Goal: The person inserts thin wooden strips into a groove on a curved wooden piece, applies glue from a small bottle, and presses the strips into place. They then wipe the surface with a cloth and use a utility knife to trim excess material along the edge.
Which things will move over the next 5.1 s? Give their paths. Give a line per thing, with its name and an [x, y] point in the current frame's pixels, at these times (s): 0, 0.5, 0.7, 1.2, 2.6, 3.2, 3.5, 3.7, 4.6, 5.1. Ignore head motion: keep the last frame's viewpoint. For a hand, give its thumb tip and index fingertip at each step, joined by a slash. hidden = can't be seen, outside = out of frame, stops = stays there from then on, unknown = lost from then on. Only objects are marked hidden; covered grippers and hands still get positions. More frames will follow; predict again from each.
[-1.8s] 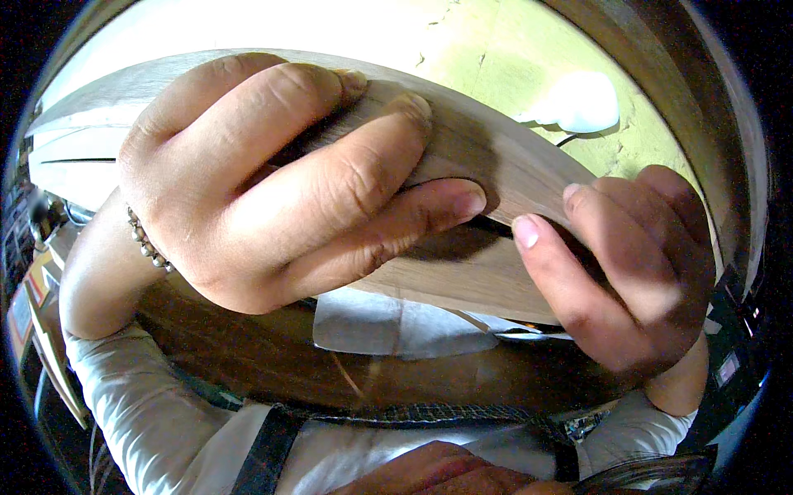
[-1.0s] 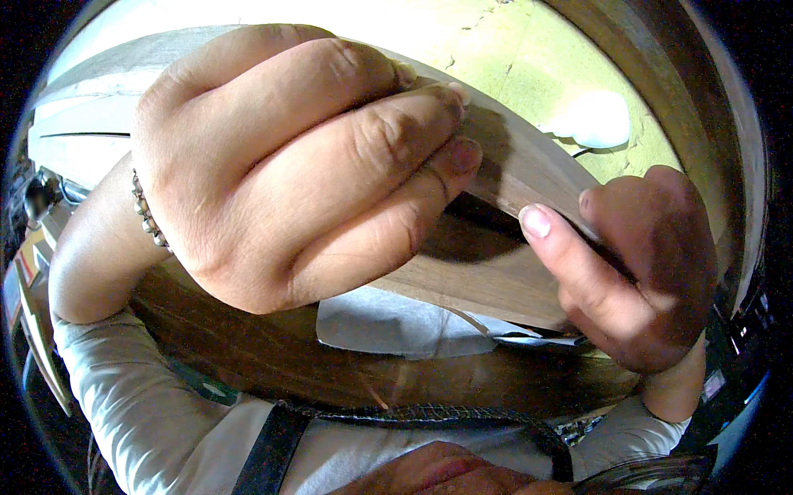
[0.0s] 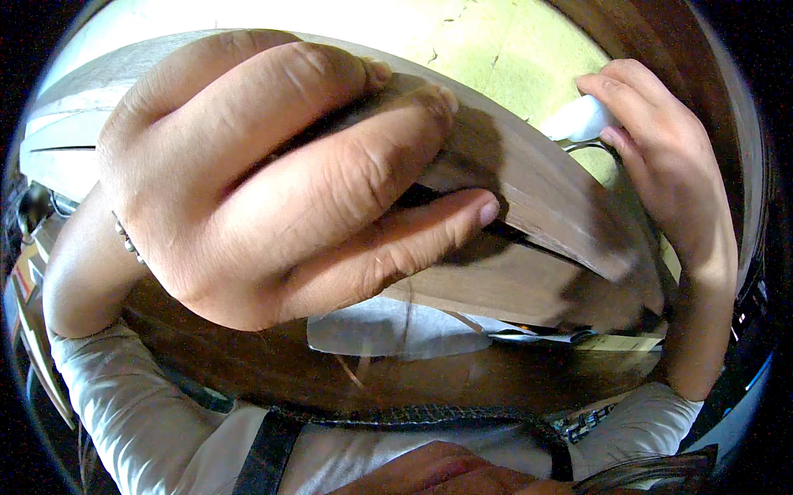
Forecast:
small white glue bottle: [580, 120] [609, 122] [612, 149] [613, 183] [610, 170] [607, 170] [610, 174] [614, 175] [600, 96] [600, 96]
long veneered wooden plank: [471, 139] [480, 154] [479, 155] [480, 150] [478, 142] [478, 145] [476, 146] [475, 146] [477, 144] [493, 152]
left hand: [358, 202]/[454, 195] [407, 198]/[513, 205] [393, 201]/[484, 199] [412, 208]/[502, 232] [388, 213]/[471, 208] [422, 204]/[518, 211] [376, 215]/[457, 215] [383, 199]/[457, 200] [393, 195]/[457, 186] [399, 195]/[457, 201]
right hand: [614, 131]/[592, 86] [622, 141]/[610, 116] [640, 160]/[622, 130] [660, 185]/[622, 144] [664, 169]/[628, 128] [676, 164]/[634, 126] [671, 170]/[634, 128] [682, 172]/[647, 136] [584, 226]/[569, 194] [578, 255]/[539, 251]

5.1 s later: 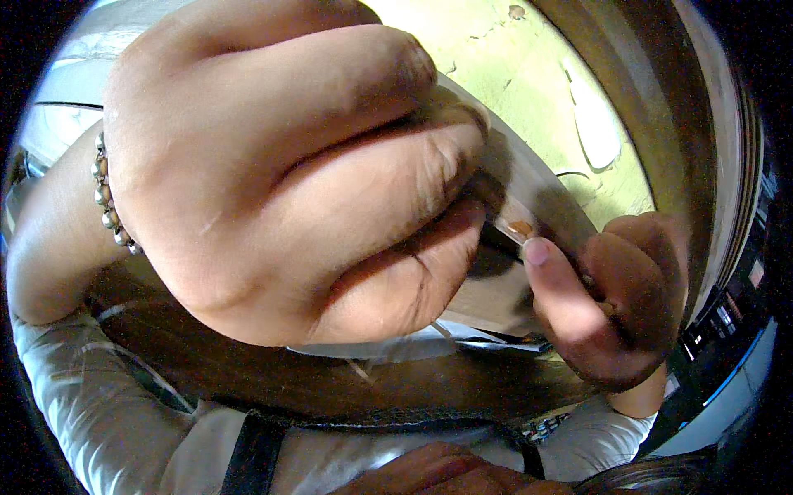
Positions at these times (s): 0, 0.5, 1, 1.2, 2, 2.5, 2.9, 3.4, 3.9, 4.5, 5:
long veneered wooden plank: [502, 167] [511, 171] [518, 178] [519, 184] [498, 179] [505, 164] [513, 163] [514, 161] [512, 168] [501, 176] [498, 176]
left hand: [409, 196]/[476, 210] [404, 196]/[466, 207] [404, 205]/[493, 212] [408, 208]/[494, 221] [407, 198]/[476, 211] [405, 193]/[480, 202] [401, 187]/[491, 200] [402, 190]/[501, 205] [393, 188]/[487, 209] [394, 201]/[477, 206] [407, 211]/[485, 208]
right hand: [559, 269]/[532, 263] [554, 265]/[523, 255] [553, 269]/[526, 253] [540, 274]/[515, 257] [544, 320]/[570, 322] [557, 273]/[526, 243] [552, 270]/[531, 245] [554, 264]/[520, 242] [557, 267]/[522, 250] [551, 342]/[565, 351] [532, 329]/[559, 346]

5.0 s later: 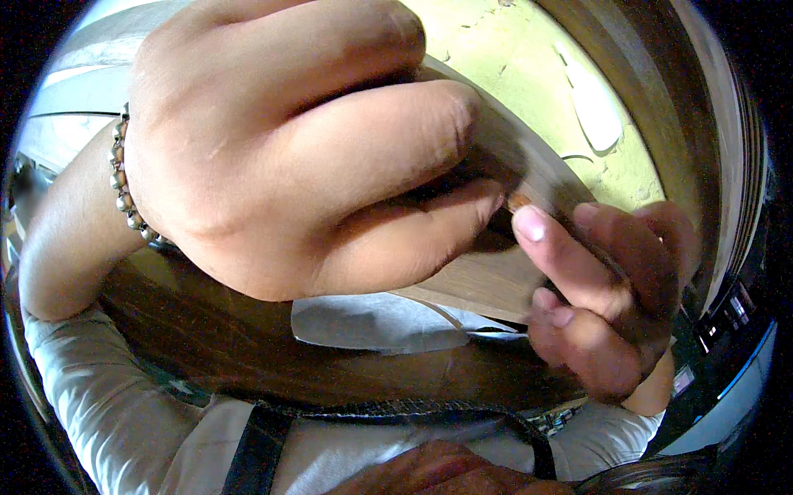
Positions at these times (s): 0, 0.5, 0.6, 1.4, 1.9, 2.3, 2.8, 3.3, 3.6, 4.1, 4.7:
long veneered wooden plank: [498, 148] [503, 114] [502, 118] [486, 47] [461, 9] outside outside outside hidden hidden hidden
left hand: [412, 186]/[486, 177] [404, 157]/[454, 127] [399, 158]/[455, 130] [330, 109]/[386, 30] outside [326, 8]/outside unknown
right hand: [543, 304]/[570, 318] [572, 292]/[600, 309] [566, 293]/[593, 311] [565, 307]/[610, 330] [597, 229]/[598, 179] [615, 197]/[623, 126] [635, 229]/[635, 119] [656, 227]/[661, 70] [688, 239]/[706, 84] unknown

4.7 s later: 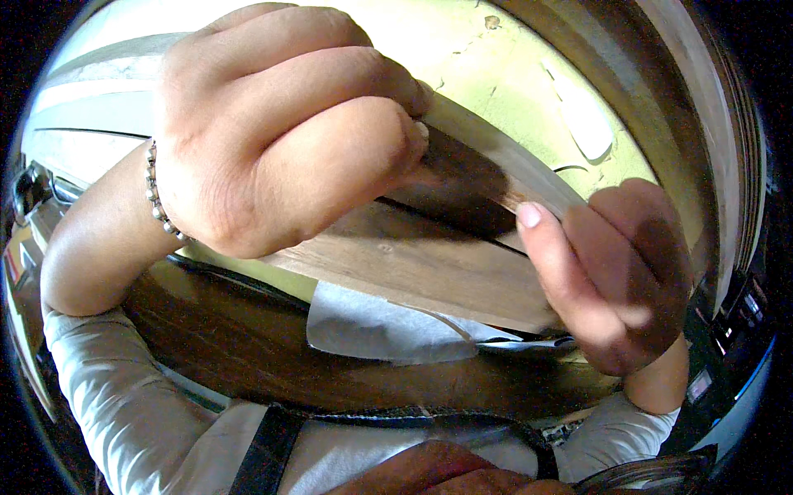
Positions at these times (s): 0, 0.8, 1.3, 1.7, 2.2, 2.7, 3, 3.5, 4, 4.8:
long veneered wooden plank: [452, 142] [412, 88] [397, 69] [394, 49] [401, 51] [403, 46] outside hidden [69, 100] hidden
left hand: [394, 145]/[384, 125] [331, 102]/[302, 73] [330, 86]/[267, 59] [322, 81]/[255, 43] [320, 85]/[263, 33] [287, 59]/[458, 30] unknown
right hand: [554, 269]/[530, 225] [552, 259]/[524, 194] [550, 245]/[517, 180] [553, 236]/[511, 165] [604, 243]/[572, 165] [645, 268]/[658, 170] [683, 241]/[691, 114] [667, 317]/[711, 264] [653, 277]/[673, 203] outside

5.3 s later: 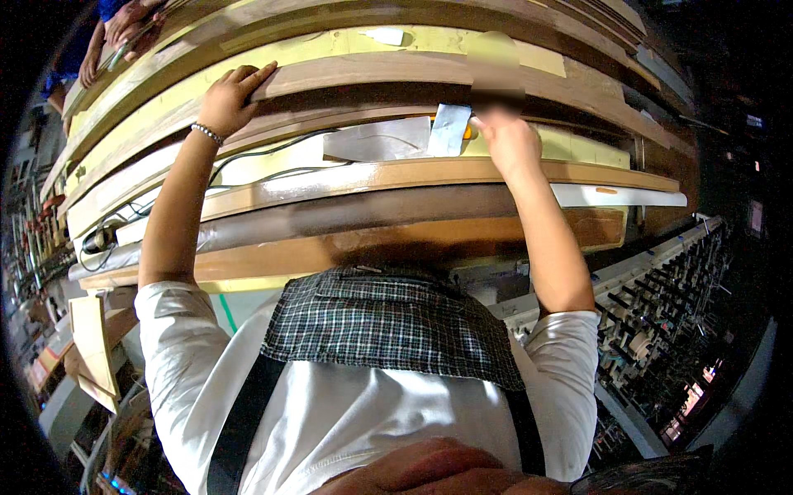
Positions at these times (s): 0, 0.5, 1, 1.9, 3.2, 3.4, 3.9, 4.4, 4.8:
long veneered wooden plank: [372, 69] [393, 80] [422, 104] [416, 145] [412, 147] [405, 146] [400, 143] [394, 143] [394, 151]
folded light blue sandpaper: [449, 130] [455, 143] [546, 131] [539, 164] [540, 168] [486, 168] [491, 160] [473, 157] [599, 157]
left hand: [256, 93]/[274, 64] [273, 96]/[279, 75] [250, 120]/[275, 88] [226, 153]/[258, 113] [210, 148]/[251, 115] [209, 150]/[248, 116] [218, 144]/[231, 126] [212, 144]/[230, 123] [184, 153]/[205, 129]
right hand: [472, 127]/[489, 122] [462, 141]/[473, 142] [547, 157]/[556, 112] [526, 166]/[528, 124] [533, 163]/[531, 119] [487, 169]/[476, 125] [482, 161]/[489, 117] [476, 154]/[464, 106] [610, 164]/[600, 113]

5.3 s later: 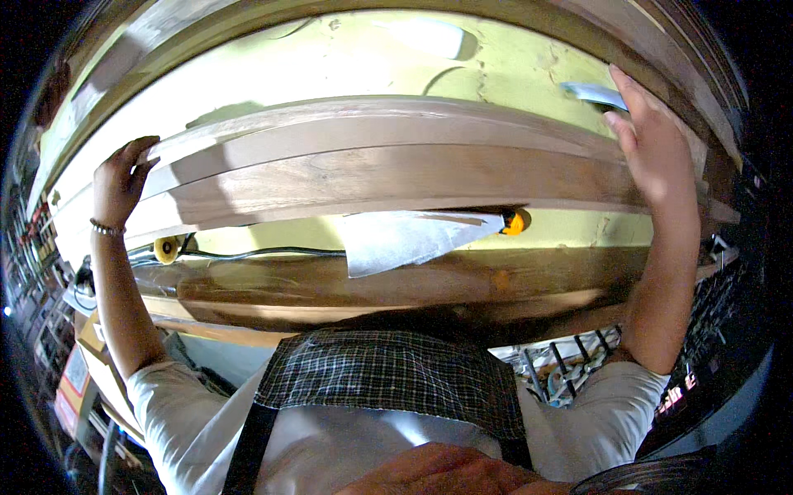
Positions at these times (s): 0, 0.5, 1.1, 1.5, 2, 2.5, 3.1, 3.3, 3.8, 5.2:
long veneered wooden plank: [365, 114] [316, 92] [384, 91] [323, 98] [372, 85] [385, 83] [382, 81] [368, 87] [352, 82] [310, 133]
folded light blue sandpaper: [596, 95] [564, 75] stops
yellow and black utility knife: [512, 223] [512, 223] hidden hidden hidden hidden hidden hidden hidden [501, 193]
left hand: [150, 156]/[153, 137] [181, 135]/[183, 112] [345, 92]/[351, 75] [288, 107]/[297, 87] [321, 90]/[348, 81] [299, 108]/[325, 99] [312, 97]/[328, 92] [314, 96]/[331, 92] [317, 85]/[337, 80] [199, 159]/[224, 103]
right hand: [621, 112]/[614, 69] [503, 105]/[479, 71] [497, 113]/[471, 81] [493, 105]/[475, 79] [490, 104]/[471, 79] [503, 100]/[479, 76] [498, 97]/[472, 70] [501, 99]/[475, 73] [505, 94]/[475, 70] [489, 211]/[509, 198]

